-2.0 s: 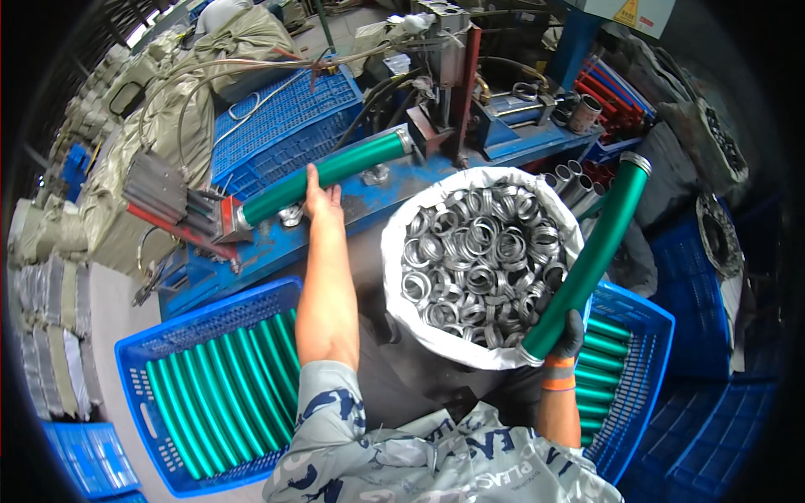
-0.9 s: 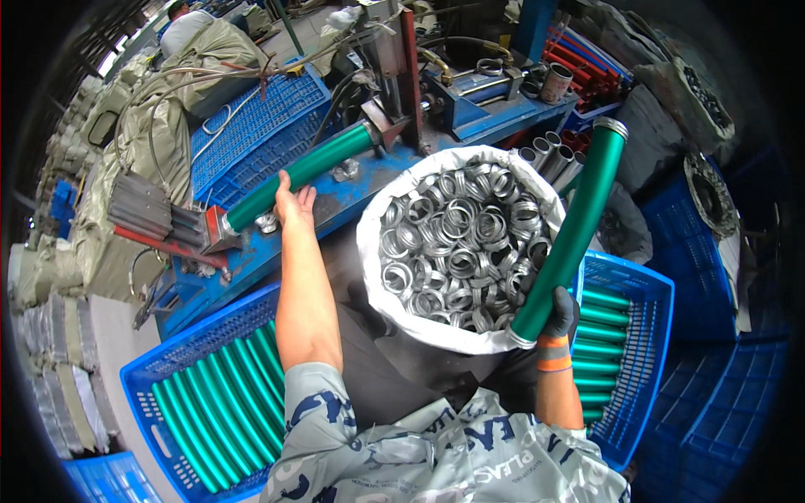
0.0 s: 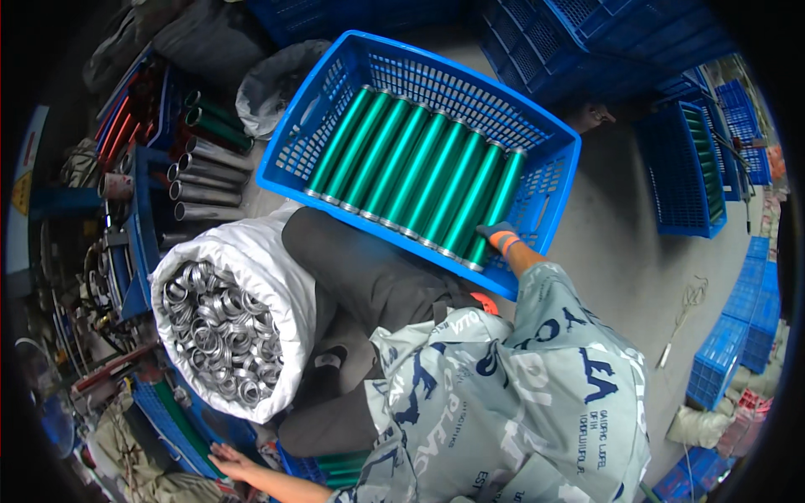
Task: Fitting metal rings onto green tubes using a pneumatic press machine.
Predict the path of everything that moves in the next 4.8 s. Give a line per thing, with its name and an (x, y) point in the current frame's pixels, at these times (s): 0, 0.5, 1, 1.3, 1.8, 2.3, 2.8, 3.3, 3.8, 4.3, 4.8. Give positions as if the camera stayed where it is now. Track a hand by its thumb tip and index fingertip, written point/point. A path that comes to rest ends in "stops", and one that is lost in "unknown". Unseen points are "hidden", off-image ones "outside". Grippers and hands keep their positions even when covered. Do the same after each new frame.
green tube: (499, 207) (517, 185) hidden hidden hidden hidden hidden hidden hidden hidden hidden
green tube: hidden hidden (360, 455) (349, 457) (246, 457) (264, 441) (272, 449) (279, 442) (280, 436) (284, 437) (258, 441)
metal ring: hidden hidden hidden hidden hidden (229, 354) (223, 384) (231, 381) (232, 384) (229, 396) (209, 406)
left hand: (209, 441)/(214, 433) (325, 445)/(330, 453) (375, 440)/(379, 460) (361, 446)/(367, 459) (281, 466)/(261, 476) (289, 461)/(254, 456) (299, 468)/(264, 462) (304, 460)/(267, 451) (305, 454)/(269, 447) (306, 452)/(272, 447) (298, 452)/(268, 457)
right hand: (489, 220)/(500, 223) (457, 167)/(456, 155) (244, 323)/(215, 319) (244, 310)/(225, 305) (239, 285)/(236, 275) (210, 346)/(206, 340) (233, 401)/(206, 375) (243, 399)/(203, 372) (242, 400)/(205, 375) (238, 415)/(202, 388) (246, 423)/(187, 385)

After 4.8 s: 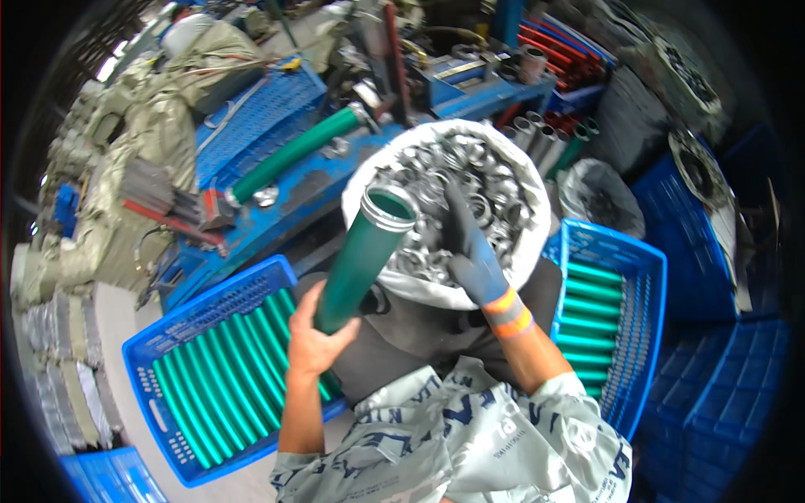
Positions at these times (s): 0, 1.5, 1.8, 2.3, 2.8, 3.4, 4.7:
green tube: (356, 270) (334, 341) (334, 337) (359, 344) (290, 320) (270, 327) (260, 270)
metal ring: (389, 207) (265, 279) (264, 280) (297, 307) (193, 273) (155, 329) (209, 324)
metal ring: hidden hidden hidden hidden hidden (463, 212) (353, 228)
left hand: (360, 321)/(335, 283) (238, 289)/(269, 251) (237, 295)/(269, 254) (323, 374)/(334, 251) (349, 331)/(337, 308) (301, 320)/(292, 300) (245, 299)/(264, 275)
right hand: (427, 276)/(439, 193) (425, 408)/(409, 384) (426, 405)/(409, 386) (416, 392)/(397, 367) (438, 241)/(440, 207) (455, 233)/(452, 242) (378, 163)/(373, 155)

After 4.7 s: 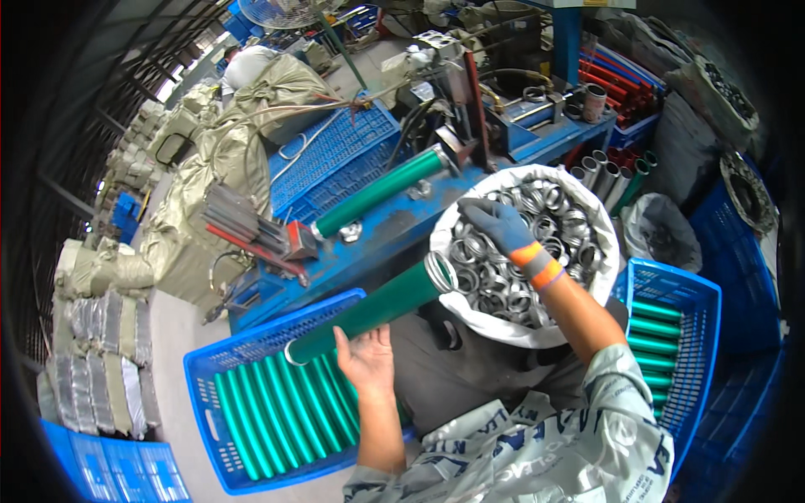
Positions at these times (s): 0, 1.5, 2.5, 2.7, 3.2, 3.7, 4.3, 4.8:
green tube: (380, 191) (644, 205) (731, 325) (682, 429) (610, 465) (602, 462) hidden hidden
green tube: (369, 312) (365, 193) (355, 189) (371, 180) (380, 193) stops
green tube: hidden hidden hidden hidden hidden hidden (366, 373) (329, 341)
metal ring: (292, 353) (297, 236) hidden hidden hidden hidden (315, 238) (315, 238)
metal ring: (440, 272) (428, 156) hidden hidden hidden hidden (440, 160) (440, 160)
left hand: (332, 333)/(351, 311) (359, 189)/(367, 195) (354, 191)/(358, 188) (356, 187)/(370, 196) (362, 210)/(364, 213) (366, 299)/(371, 297) (390, 393)/(367, 401) (362, 346)/(342, 351)
right hand: (464, 211)/(457, 203) (613, 300)/(606, 257) (698, 357)/(706, 349) (657, 431)/(659, 438) (580, 462)/(584, 464) (641, 439)/(645, 426) (538, 284)/(544, 249) (575, 280)/(576, 278)

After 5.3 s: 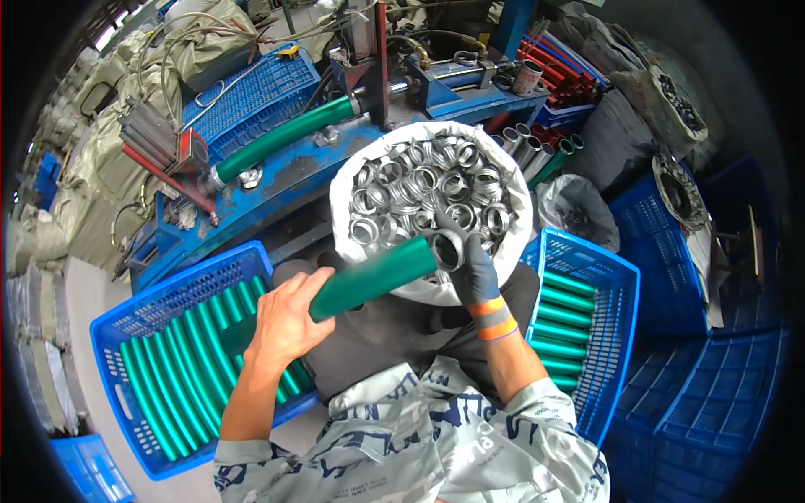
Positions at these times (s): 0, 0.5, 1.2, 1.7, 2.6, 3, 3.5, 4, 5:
green tube: (340, 293) (332, 306) (336, 304) (336, 308) (333, 299) (241, 293) (289, 297) (301, 276) (220, 254)
metal ring: (447, 250) (427, 263) (425, 253) (419, 253) (413, 248) (158, 223) (169, 294) (196, 317) (166, 325)
metal ring: hidden hidden hidden hidden hidden hidden hidden (425, 238) (326, 221)
left hand: (326, 315)/(328, 272) (327, 328)/(331, 284) (337, 321)/(336, 281) (338, 324)/(334, 285) (328, 321)/(321, 282) (289, 313)/(267, 277) (249, 299)/(262, 280) (259, 289)/(280, 268) (210, 293)/(228, 267)
right hand: (472, 233)/(434, 216) (410, 282)/(419, 222) (407, 259)/(414, 214) (402, 264)/(402, 214) (437, 204)/(429, 185) (441, 228)/(452, 223) (456, 235)/(468, 215) (439, 249)/(423, 246) (327, 131)/(329, 120)

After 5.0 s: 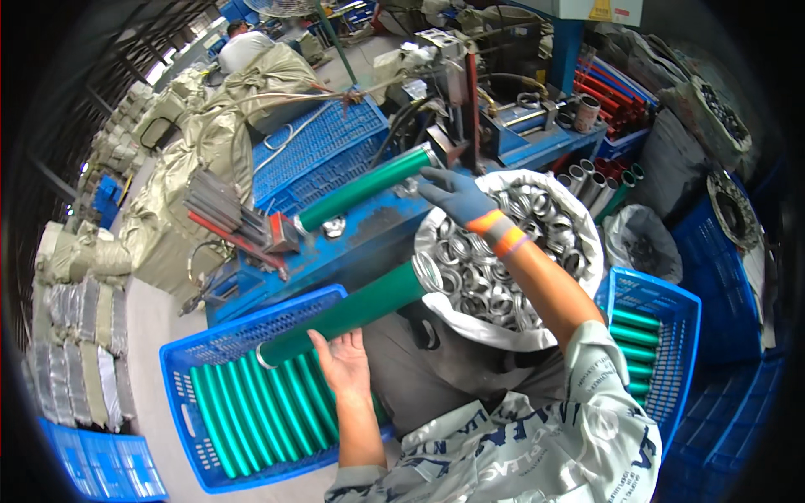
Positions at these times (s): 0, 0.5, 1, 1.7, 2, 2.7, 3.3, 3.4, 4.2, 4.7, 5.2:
green tube: (365, 187) (357, 183) (639, 157) (683, 260) (705, 349) (639, 326) (653, 318) (642, 307) hidden hidden hidden
green tube: (348, 314) (336, 310) (365, 184) (362, 188) (337, 181) (370, 182) stops
metal ring: (299, 224) (296, 218) (667, 14) (715, 147) (706, 242) (678, 325) (689, 326) (677, 314) hidden hidden hidden
metal ring: (431, 155) (433, 148) (510, 222) (616, 360) (634, 388) (617, 335) (604, 303) (592, 294) hidden hidden hidden
metal ring: (263, 356) (258, 350) (289, 226) (292, 227) hidden hidden hidden hidden hidden (305, 222) (305, 222)
metal ring: (428, 273) (403, 260) (438, 148) (431, 155) hidden hidden hidden hidden hidden (439, 156) (439, 156)
left hand: (312, 332)/(330, 309) (316, 323)/(327, 310) (355, 184)/(358, 186) (361, 184)/(368, 190) (335, 178)/(347, 180) (325, 278)/(325, 278) (351, 313)/(350, 316) (347, 320)/(348, 323) (328, 349)/(311, 348) (330, 377)/(310, 374) (236, 429)/(207, 434)
right hand: (428, 188)/(426, 175) (405, 178)/(392, 150) (589, 255)/(599, 215) (663, 326)/(663, 305) (673, 368)/(680, 363) (625, 318)/(615, 329) (627, 302)/(619, 314) (620, 302)/(621, 311) (646, 302)/(653, 296) (510, 301)/(508, 272) (516, 304)/(514, 284)

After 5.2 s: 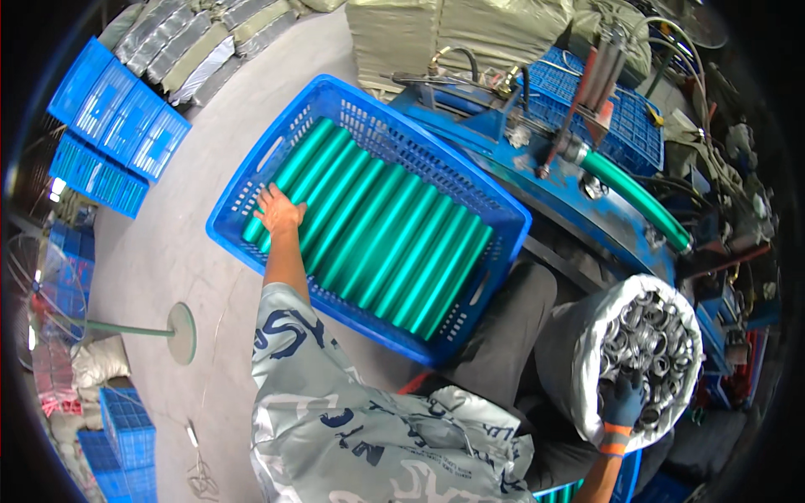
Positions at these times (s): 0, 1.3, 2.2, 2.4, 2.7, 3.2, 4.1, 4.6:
green tube: (311, 179) (651, 379) (607, 389) (603, 388) (594, 383) (613, 390) (615, 405) (611, 408)
green tube: (291, 174) (651, 339) (636, 339) stops
metal ring: hidden (630, 418) (641, 422) (635, 423) (633, 416) (636, 400) (653, 341) (644, 338)
left hand: (304, 206)/(272, 183) (626, 378)/(663, 368) (571, 381)/(607, 365) (567, 381)/(602, 365) (565, 377)/(598, 360) (578, 380)/(603, 358) (661, 354)/(667, 315) (638, 324)/(659, 322)
right hand: (612, 390)/(626, 379) (622, 423)/(642, 410) (632, 427)/(659, 401) (625, 424)/(656, 402) (631, 413)/(651, 393) (638, 410)/(646, 404) (544, 444)/(574, 414) (539, 453)/(566, 423)

